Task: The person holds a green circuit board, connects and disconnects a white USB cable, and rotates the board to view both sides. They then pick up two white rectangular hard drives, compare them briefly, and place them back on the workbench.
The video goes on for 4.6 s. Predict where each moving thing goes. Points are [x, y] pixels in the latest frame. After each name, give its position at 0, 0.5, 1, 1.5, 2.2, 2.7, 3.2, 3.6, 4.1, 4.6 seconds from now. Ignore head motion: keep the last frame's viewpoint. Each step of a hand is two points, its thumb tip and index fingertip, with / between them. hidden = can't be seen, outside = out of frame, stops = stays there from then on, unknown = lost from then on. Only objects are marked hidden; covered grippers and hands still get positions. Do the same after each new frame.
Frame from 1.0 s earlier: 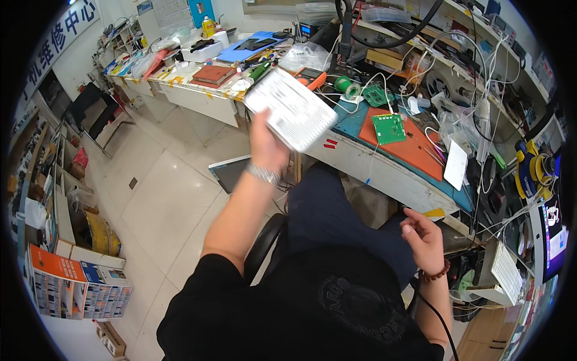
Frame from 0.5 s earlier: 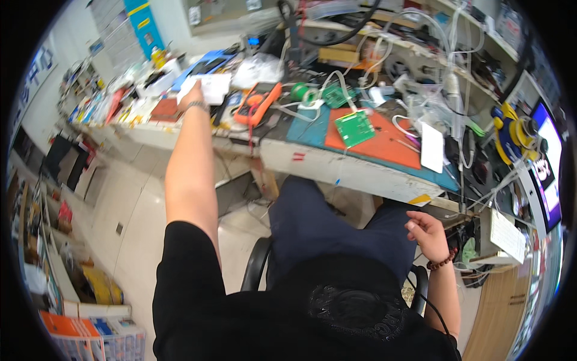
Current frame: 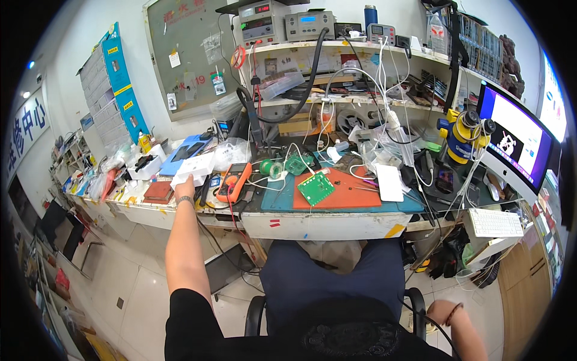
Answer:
green circuit board with yellow ports: [316, 189] [316, 189] [316, 188] [331, 214] [340, 228] [337, 236] [350, 199] [331, 189] stops
white cable: [288, 153] [288, 153] [288, 153] [304, 152] [308, 178] [274, 191] [233, 219] [252, 200] stops
left hand: [192, 174]/[185, 184] [289, 218]/[273, 195] [313, 209]/[300, 177] [334, 221]/[331, 192] [319, 211]/[324, 212] [292, 204]/[298, 206] [226, 254]/[216, 244] [265, 250]/[250, 226] [235, 238]/[236, 235] [268, 299]/[271, 297]
right hand: [423, 315]/[431, 317] [410, 254]/[421, 239] [443, 198]/[435, 192] [329, 215]/[335, 198] [351, 221]/[343, 216] [351, 231]/[347, 227] [360, 201]/[356, 196] [335, 197]/[332, 195] [348, 212]/[348, 201] [363, 250]/[362, 246]

